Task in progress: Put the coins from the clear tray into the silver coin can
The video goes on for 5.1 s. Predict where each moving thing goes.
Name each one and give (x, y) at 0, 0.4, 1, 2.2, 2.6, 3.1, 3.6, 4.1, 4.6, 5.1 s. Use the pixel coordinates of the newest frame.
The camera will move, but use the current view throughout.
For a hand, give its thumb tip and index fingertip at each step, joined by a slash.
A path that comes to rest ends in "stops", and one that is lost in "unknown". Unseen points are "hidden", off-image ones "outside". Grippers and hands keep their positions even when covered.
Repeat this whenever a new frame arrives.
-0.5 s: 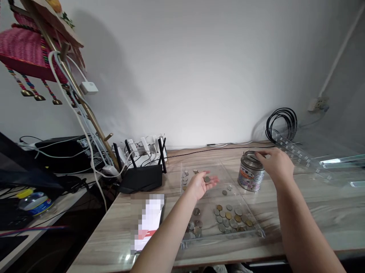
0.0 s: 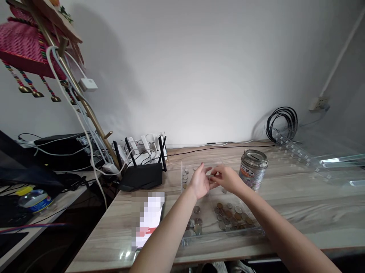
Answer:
silver coin: (210, 176) (254, 155) hidden hidden hidden hidden hidden hidden hidden hidden
handful of coins: hidden hidden hidden hidden hidden hidden hidden hidden (187, 171) (177, 171)
left hand: (204, 163)/(214, 167) (205, 168)/(210, 169) (196, 185)/(198, 182) (190, 187)/(192, 185) (189, 187)/(192, 185) (189, 188)/(191, 186) (195, 180)/(193, 180) (194, 171)/(195, 172) (182, 167)/(187, 166) (175, 166)/(175, 168)
right hand: (213, 177)/(212, 178) (257, 155)/(258, 155) (213, 191)/(211, 187) (220, 198)/(216, 197) (201, 173)/(200, 169) (198, 171)/(196, 168) (197, 174)/(199, 172) (199, 177)/(197, 174) (187, 163)/(188, 162) (184, 185)/(181, 180)

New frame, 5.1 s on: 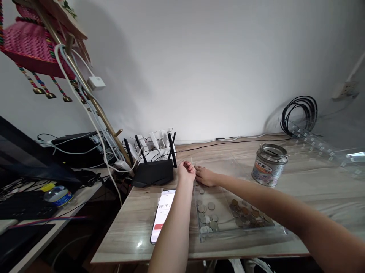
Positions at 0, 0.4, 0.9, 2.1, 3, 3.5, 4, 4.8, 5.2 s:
handful of coins: (189, 167) (199, 169) (199, 170) (200, 169) (200, 171) (209, 173) (213, 175) (211, 172) (219, 171)
left hand: (186, 162)/(186, 164) (198, 164)/(198, 165) (199, 163)/(199, 164) (198, 164)/(200, 162) (197, 166)/(200, 164) (211, 169)/(214, 167) (218, 166)/(221, 171) (213, 172)/(215, 168) (222, 166)/(223, 171)
right hand: (195, 181)/(192, 176) (217, 204)/(207, 198) (216, 201)/(212, 198) (213, 206)/(210, 203) (212, 177)/(213, 176) (228, 149)/(228, 150) (259, 144)/(263, 145) (274, 150)/(273, 151) (242, 148)/(241, 148)

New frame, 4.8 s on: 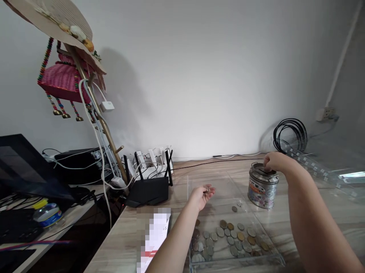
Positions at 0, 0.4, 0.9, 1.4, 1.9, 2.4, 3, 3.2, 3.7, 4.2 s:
left hand: (209, 191)/(211, 186) (216, 185)/(217, 189) (213, 188)/(218, 188) (213, 187)/(213, 188) (214, 181)/(211, 185) (214, 183)/(216, 187) (211, 187)/(212, 185) (214, 183)/(212, 186) (210, 186)/(213, 185) (212, 183)/(212, 186)
right hand: (267, 169)/(266, 170) (234, 166)/(234, 167) (238, 166)/(235, 168) (262, 168)/(261, 168) (216, 185)/(218, 187) (232, 172)/(228, 173) (260, 165)/(258, 166) (227, 173)/(227, 173) (236, 170)/(232, 171) (263, 166)/(263, 163)

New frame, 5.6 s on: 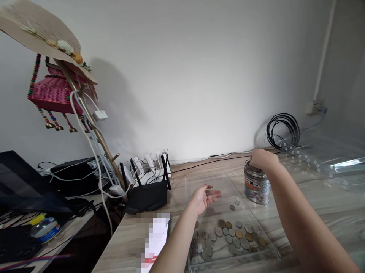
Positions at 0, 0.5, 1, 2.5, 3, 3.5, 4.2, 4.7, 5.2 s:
left hand: (208, 185)/(211, 188) (200, 177)/(212, 181) (189, 180)/(194, 179) (224, 230)/(226, 228) (222, 225)/(225, 220) (218, 233)/(218, 225) (217, 231)/(221, 227) (222, 242)/(225, 242) (211, 209)/(215, 213)
right hand: (254, 162)/(252, 162) (210, 189)/(209, 189) (259, 166)/(259, 163) (237, 213)/(235, 211) (236, 214)/(233, 210) (233, 231)/(226, 225) (234, 231)/(228, 229) (232, 241)/(227, 238) (217, 217)/(214, 212)

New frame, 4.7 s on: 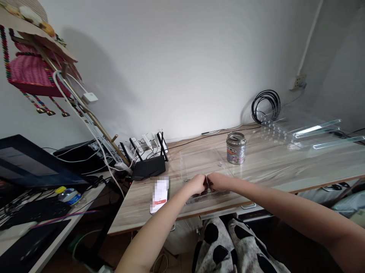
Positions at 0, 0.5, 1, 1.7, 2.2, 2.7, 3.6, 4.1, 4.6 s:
handful of coins: hidden (198, 174) hidden hidden hidden hidden (196, 172) (192, 166) (193, 158)
left hand: (205, 188)/(207, 189) (198, 169)/(200, 171) (206, 172)/(207, 175) (201, 188)/(200, 186) (199, 184)/(198, 180) (201, 185)/(201, 183) (196, 166)/(198, 170) (189, 161)/(190, 160) (194, 154)/(194, 152)
right hand: (212, 187)/(209, 186) (201, 172)/(200, 170) (222, 166)/(220, 167) (219, 164)/(218, 163) (226, 181)/(221, 179) (224, 181)/(221, 180) (203, 175)/(202, 173) (196, 157)/(196, 158) (196, 159)/(193, 159)

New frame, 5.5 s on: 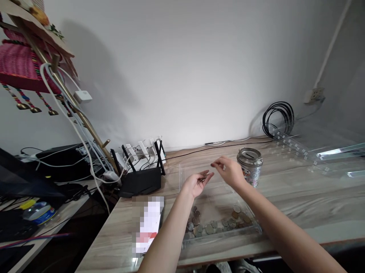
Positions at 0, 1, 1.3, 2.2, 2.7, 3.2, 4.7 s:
left hand: (204, 177)/(207, 171) (207, 169)/(208, 175) (213, 173)/(213, 179) (210, 170)/(214, 178) (209, 177)/(213, 174) (212, 174)/(210, 176) (205, 176)/(206, 171)
right hand: (217, 163)/(216, 164) (243, 150)/(242, 149) (213, 172)/(209, 174) (217, 167)/(214, 168) (249, 151)/(249, 151) (225, 161)/(223, 161) (205, 180)/(204, 181)

